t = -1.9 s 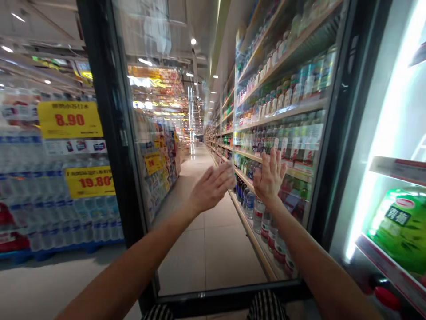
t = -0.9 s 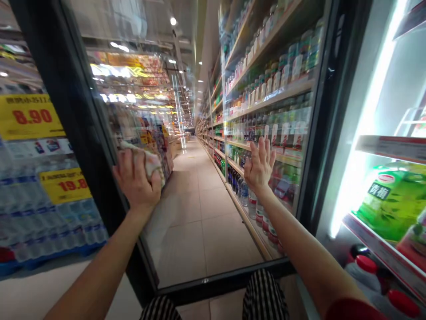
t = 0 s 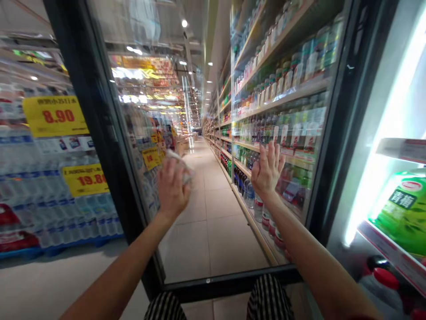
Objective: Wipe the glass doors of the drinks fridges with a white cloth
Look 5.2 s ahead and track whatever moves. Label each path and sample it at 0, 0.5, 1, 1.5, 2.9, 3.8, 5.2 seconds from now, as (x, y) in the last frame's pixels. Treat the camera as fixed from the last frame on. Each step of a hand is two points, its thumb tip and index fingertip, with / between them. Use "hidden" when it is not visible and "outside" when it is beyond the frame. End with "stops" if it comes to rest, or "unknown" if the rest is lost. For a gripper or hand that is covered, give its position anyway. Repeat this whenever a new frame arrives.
white cloth: (178, 167) (226, 193) (230, 180) (244, 148) (283, 186) (204, 162) (202, 174)
left hand: (190, 186)/(186, 169) (215, 198)/(225, 187) (225, 192)/(236, 181) (245, 171)/(254, 156) (279, 185)/(290, 177) (206, 185)/(215, 171) (192, 195)/(187, 173)
right hand: (256, 163)/(261, 146) (256, 166)/(260, 149) (271, 185)/(275, 168) (285, 190)/(289, 173) (310, 194)/(318, 177) (259, 194)/(261, 177) (191, 200)/(184, 184)

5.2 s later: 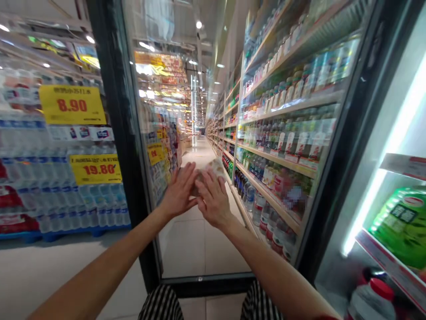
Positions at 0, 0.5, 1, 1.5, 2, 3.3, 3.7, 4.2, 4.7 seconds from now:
white cloth: (212, 172) (269, 167) (310, 158) (271, 164) (288, 169) (318, 157) (317, 148) (277, 127) (192, 135)
left hand: (200, 191)/(198, 169) (188, 189)/(184, 173) (189, 190)/(185, 173) (195, 181)/(190, 163) (198, 179)/(191, 160) (197, 179)/(192, 161) (196, 179)/(191, 161) (179, 163)/(167, 142) (168, 164)/(162, 143)
right hand: (200, 196)/(195, 180) (255, 180)/(257, 166) (293, 167)/(304, 149) (264, 176)/(265, 162) (262, 183)/(270, 168) (291, 164)/(303, 151) (287, 154)/(299, 140) (257, 145)/(264, 127) (195, 150)/(189, 130)

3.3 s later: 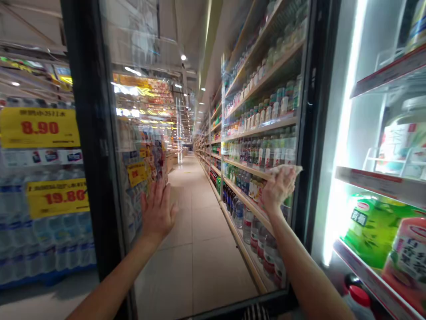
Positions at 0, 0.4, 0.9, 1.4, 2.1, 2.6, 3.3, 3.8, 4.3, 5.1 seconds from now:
white cloth: (285, 173) (282, 165) (247, 149) (169, 160) (145, 237) (199, 212) (229, 228) (243, 217) (267, 216) (253, 208)
left hand: (176, 203)/(169, 185) (175, 203)/(169, 185) (157, 188)/(144, 169) (143, 191)/(137, 171) (109, 217)/(95, 195) (155, 244)/(152, 224) (200, 242)/(202, 224) (203, 240)/(205, 223) (203, 240)/(205, 223) (212, 233)/(214, 215)
right hand: (264, 181)/(273, 168) (259, 171)/(268, 159) (232, 165)/(237, 149) (172, 175)/(166, 156) (153, 248)/(137, 238) (194, 239)/(187, 224) (227, 237)/(224, 221) (236, 238)/(234, 222) (257, 229)/(262, 214) (246, 221)/(248, 205)

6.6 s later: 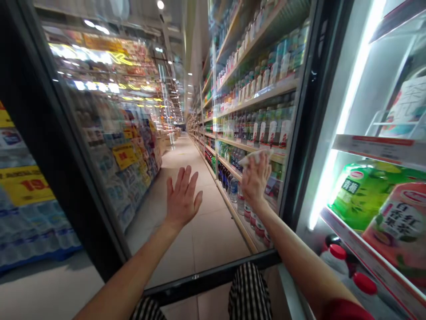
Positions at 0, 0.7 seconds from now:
white cloth: (256, 160) (278, 143)
right hand: (247, 173)/(249, 159) (256, 154)/(264, 138)

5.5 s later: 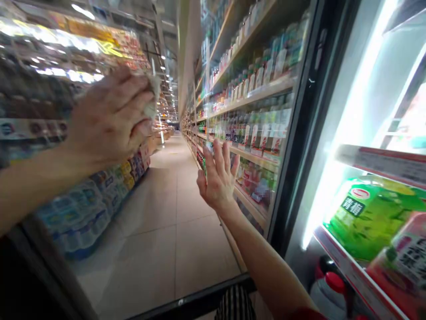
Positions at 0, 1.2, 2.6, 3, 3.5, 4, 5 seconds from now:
white cloth: (141, 96) (150, 139) (291, 111) (278, 127) (258, 154) (202, 175) (266, 189)
left hand: (131, 110)/(130, 79) (125, 139)/(140, 118) (95, 144)/(32, 89) (102, 146)/(40, 95) (139, 176)/(119, 144) (153, 191)/(143, 166) (159, 217)/(149, 194)
right hand: (201, 172)/(204, 148) (202, 171)/(203, 147) (261, 117)/(268, 101) (251, 139)/(253, 121) (239, 167)/(244, 148) (216, 186)/(215, 166) (242, 200)/(259, 185)

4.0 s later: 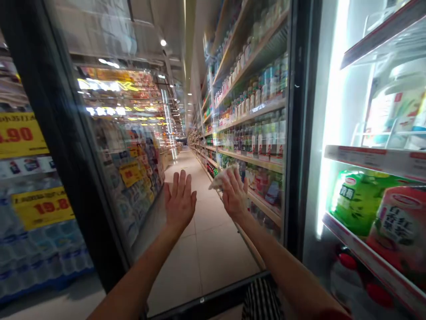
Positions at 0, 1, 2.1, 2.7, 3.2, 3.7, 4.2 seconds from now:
white cloth: (225, 178) (274, 184) (255, 197) (239, 213) (218, 232) (236, 203) (253, 182)
left hand: (194, 191)/(191, 174) (198, 210)/(194, 192) (199, 215)/(195, 199) (200, 230)/(197, 213) (198, 232)/(197, 214) (189, 236)/(193, 218) (184, 230)/(183, 212)
right hand: (236, 184)/(234, 170) (257, 195)/(268, 181) (249, 208)/(248, 195) (242, 226)/(237, 212) (232, 237)/(222, 227) (232, 216)/(225, 204) (240, 201)/(237, 186)

